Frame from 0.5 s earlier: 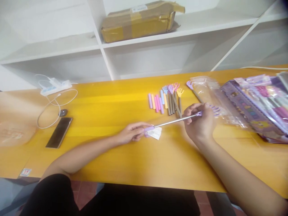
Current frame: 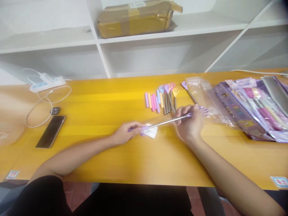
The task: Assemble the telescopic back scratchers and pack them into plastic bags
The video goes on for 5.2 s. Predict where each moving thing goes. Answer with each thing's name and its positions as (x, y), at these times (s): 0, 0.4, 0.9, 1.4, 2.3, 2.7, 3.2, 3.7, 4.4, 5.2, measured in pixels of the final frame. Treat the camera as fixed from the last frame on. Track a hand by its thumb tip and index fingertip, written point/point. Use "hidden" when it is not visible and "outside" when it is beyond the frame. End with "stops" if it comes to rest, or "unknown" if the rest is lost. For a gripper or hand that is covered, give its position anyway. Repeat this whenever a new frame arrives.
purple telescopic back scratcher with metal shaft: (167, 122) (167, 119) (163, 116) (156, 117) (155, 120) (153, 120) (149, 122) (147, 125) (149, 123) (147, 125)
left hand: (142, 129)/(146, 127) (141, 127)/(145, 124) (136, 123)/(137, 120) (127, 120)/(128, 119) (125, 120)/(126, 122) (124, 120)/(125, 121) (123, 121)/(125, 122) (123, 122)/(125, 124) (126, 121)/(128, 122) (124, 121)/(127, 119)
right hand: (198, 103)/(185, 114) (197, 102)/(185, 115) (188, 102)/(186, 108) (178, 110)/(176, 111) (176, 113)/(175, 116) (173, 114)/(172, 117) (168, 117)/(166, 120) (164, 120)/(162, 123) (164, 117)/(162, 119) (166, 122)/(157, 123)

